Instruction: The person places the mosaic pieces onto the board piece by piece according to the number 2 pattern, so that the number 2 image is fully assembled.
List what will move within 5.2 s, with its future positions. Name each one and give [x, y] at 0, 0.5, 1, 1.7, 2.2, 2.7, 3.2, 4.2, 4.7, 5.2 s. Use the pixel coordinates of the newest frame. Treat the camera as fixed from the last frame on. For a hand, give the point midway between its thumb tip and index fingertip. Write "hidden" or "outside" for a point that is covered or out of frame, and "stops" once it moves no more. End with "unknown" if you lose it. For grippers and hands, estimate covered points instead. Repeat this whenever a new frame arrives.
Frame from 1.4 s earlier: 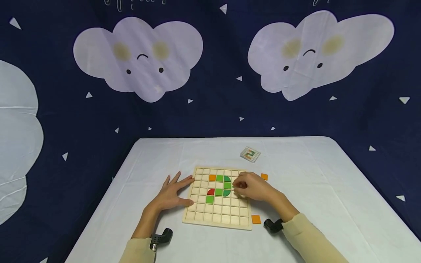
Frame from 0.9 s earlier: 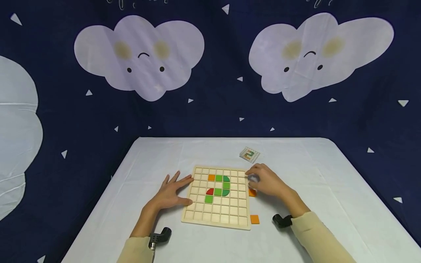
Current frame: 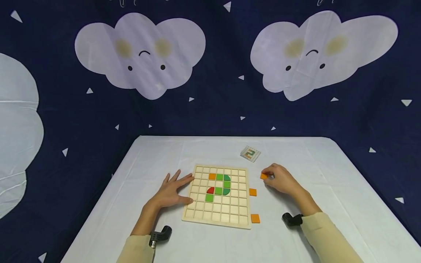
orange square mosaic tile: [264, 176] [264, 177] [259, 178] [251, 181] [245, 184] [238, 186] [235, 187] [223, 194] [215, 199] [208, 206]
right hand: [264, 177] [265, 178] [259, 180] [250, 182] [244, 184] [238, 188] [235, 188] [221, 196] [214, 201] [207, 209]

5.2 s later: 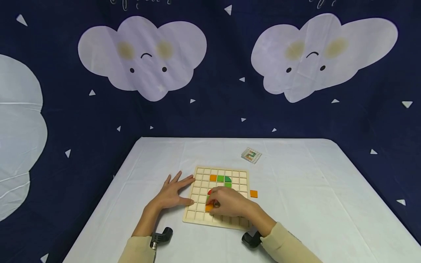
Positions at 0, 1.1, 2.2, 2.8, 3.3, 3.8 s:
right hand: [208, 210] [219, 203] [247, 192] [254, 194] stops

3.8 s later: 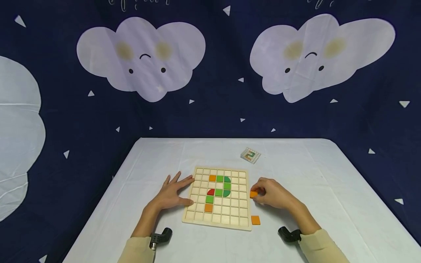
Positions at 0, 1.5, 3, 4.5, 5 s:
orange square mosaic tile: [253, 194] [241, 198] [221, 206] [217, 209] [217, 209]
right hand: [253, 196] [239, 200] [220, 208] [228, 208] [234, 208]

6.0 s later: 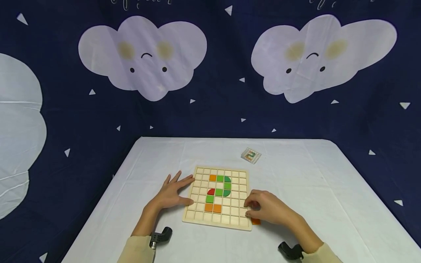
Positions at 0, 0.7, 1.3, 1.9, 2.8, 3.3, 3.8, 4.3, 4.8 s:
orange square mosaic tile: [256, 221] [256, 221] [255, 220] [256, 218] [255, 215] [249, 211] [242, 209] [236, 209] [232, 210]
right hand: [246, 212] [250, 214] [254, 218] [254, 220] [254, 217] [248, 213] [241, 211] [235, 210] [230, 211]

